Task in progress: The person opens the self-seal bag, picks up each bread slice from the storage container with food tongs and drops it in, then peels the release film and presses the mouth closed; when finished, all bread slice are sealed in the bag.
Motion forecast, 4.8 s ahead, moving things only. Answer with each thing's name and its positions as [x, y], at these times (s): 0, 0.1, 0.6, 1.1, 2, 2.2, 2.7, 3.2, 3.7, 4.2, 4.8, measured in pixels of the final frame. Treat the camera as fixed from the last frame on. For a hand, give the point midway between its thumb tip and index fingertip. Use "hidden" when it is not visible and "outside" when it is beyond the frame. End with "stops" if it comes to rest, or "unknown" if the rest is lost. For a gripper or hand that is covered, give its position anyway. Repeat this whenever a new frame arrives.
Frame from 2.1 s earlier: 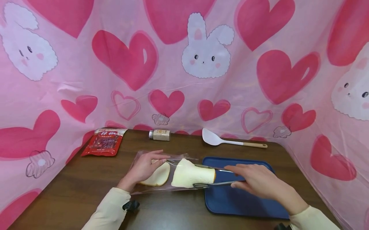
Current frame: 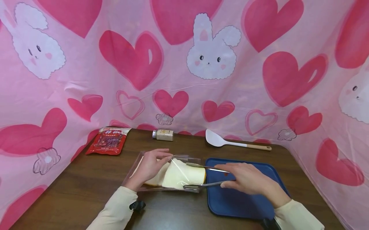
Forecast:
white bread slice: [183, 175] [181, 175] [173, 170] [169, 171] [165, 171] [165, 170] [165, 171] [163, 170] [163, 171] [162, 170] [158, 170]
metal food tongs: [217, 178] [213, 176] [201, 172] [196, 175] [189, 172] [188, 172] [187, 172] [185, 172] [184, 174] [188, 172] [210, 173]
right hand: [218, 179] [216, 177] [203, 174] [198, 176] [191, 173] [190, 173] [189, 173] [185, 173] [186, 174] [191, 173] [211, 175]

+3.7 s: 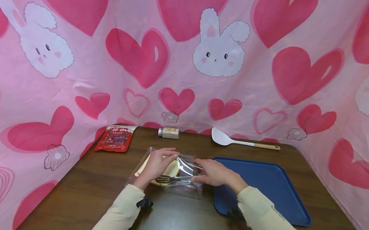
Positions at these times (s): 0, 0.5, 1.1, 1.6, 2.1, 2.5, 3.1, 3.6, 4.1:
white bread slice: [157, 182] [157, 182] [157, 182] [157, 182] [157, 182] [157, 182] [157, 182] [163, 178] [165, 177]
metal food tongs: [190, 172] [193, 171] [216, 172] [233, 173] [263, 181] [285, 187] [322, 200] stops
clear self-seal bag: [167, 172] [169, 171] [171, 169] [172, 170] [171, 170] [173, 171] [172, 170] [174, 167] [176, 162]
left hand: [178, 156] [176, 156] [175, 155] [178, 156] [175, 151] [172, 150] [172, 154] [171, 152] [170, 147]
right hand: [191, 172] [196, 172] [218, 174] [236, 177] [270, 186] [294, 194] [332, 210] [330, 211] [321, 191]

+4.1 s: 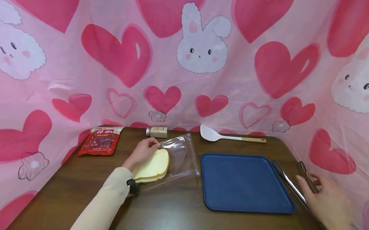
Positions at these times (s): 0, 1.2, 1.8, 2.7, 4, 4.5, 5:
white bread slice: [152, 164] [171, 160] [171, 167] [163, 164] [165, 166] stops
white bread slice: [150, 178] [177, 145] [175, 150] [168, 147] hidden [162, 152] [164, 151]
metal food tongs: [303, 190] [292, 187] stops
clear self-seal bag: [165, 162] [174, 155] [174, 156] [168, 155] [169, 158] stops
left hand: [158, 147] [154, 143] [150, 134] [153, 130] [162, 136] [163, 135] [159, 134]
right hand: [304, 180] [196, 146] [198, 147] [176, 133] [158, 133] [166, 125] [170, 127]

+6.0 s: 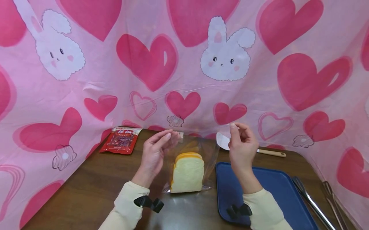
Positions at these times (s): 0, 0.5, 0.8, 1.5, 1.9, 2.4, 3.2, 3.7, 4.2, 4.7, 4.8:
thin clear release film strip: [212, 128] [234, 127] [245, 127] [274, 137] [295, 166] [338, 220] [296, 212] [294, 210] [292, 208] hidden hidden
right hand: [233, 125] [260, 121] [275, 121] [310, 125] [330, 150] [336, 201] [286, 189] [285, 186] [266, 163] [211, 144] [212, 145]

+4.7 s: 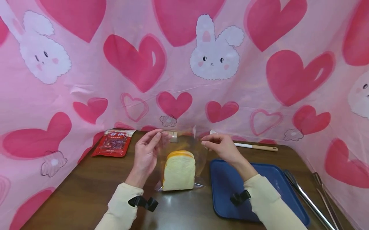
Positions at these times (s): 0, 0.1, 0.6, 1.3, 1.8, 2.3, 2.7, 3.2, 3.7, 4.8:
right hand: [203, 143] [204, 144] [210, 148] [210, 139] [210, 137] [213, 137] [214, 138] [215, 139] [216, 141] [167, 143]

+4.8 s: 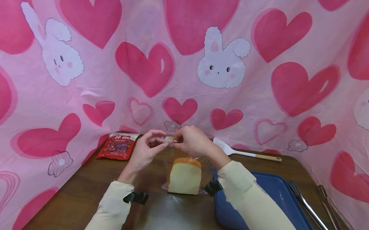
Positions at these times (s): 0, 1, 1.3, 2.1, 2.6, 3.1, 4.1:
white bread slice: [185, 178] [186, 179] [186, 178] [186, 177] [186, 177] [181, 189] [190, 204]
white bread slice: [187, 160] [188, 160] [187, 160] [187, 158] [186, 158] [184, 165] [188, 227]
clear self-seal bag: [186, 167] [188, 167] [188, 167] [187, 166] [187, 166] [185, 176] [191, 197]
left hand: [165, 140] [166, 140] [164, 141] [167, 163] [163, 162] [161, 164] [169, 190]
right hand: [173, 147] [215, 150] [215, 149] [211, 171] [212, 170] [212, 181] [208, 193]

